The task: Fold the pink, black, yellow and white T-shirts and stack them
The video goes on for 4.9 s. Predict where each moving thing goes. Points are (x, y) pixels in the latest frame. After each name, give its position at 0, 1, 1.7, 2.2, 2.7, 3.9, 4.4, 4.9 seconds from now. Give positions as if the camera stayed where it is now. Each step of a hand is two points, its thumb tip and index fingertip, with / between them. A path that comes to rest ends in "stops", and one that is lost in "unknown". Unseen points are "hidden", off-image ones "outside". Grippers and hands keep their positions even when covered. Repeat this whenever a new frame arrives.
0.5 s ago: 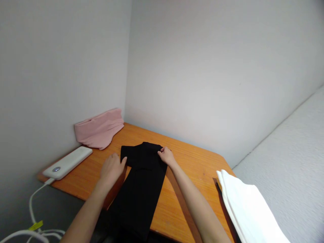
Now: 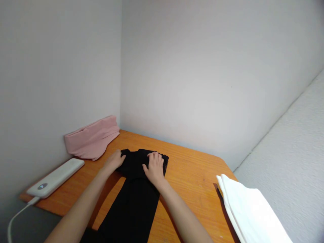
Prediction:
black T-shirt: (137, 192) (145, 195) (152, 212) (148, 206) (203, 208) (269, 234) stops
pink T-shirt: (93, 138) (93, 138) (93, 138) (93, 138) hidden (94, 137) (127, 156) (173, 218)
right hand: (146, 164)/(149, 157) (145, 166)/(146, 156) outside/(163, 242) (173, 208)/(182, 210) (260, 228)/(265, 230) unknown

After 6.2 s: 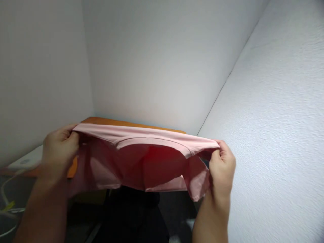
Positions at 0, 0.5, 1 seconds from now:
pink T-shirt: (144, 159) (141, 148) (139, 142)

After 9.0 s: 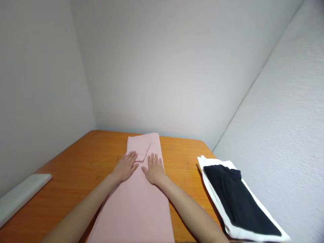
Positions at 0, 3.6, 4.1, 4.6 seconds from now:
black T-shirt: (237, 199) hidden hidden (180, 169)
pink T-shirt: (139, 192) hidden hidden (215, 204)

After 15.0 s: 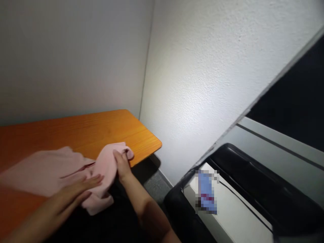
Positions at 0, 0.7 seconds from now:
pink T-shirt: (76, 174) (99, 167)
left hand: (88, 201)/(98, 186) (13, 191)/(21, 192)
right hand: (114, 153)/(113, 151) (130, 134)/(137, 130)

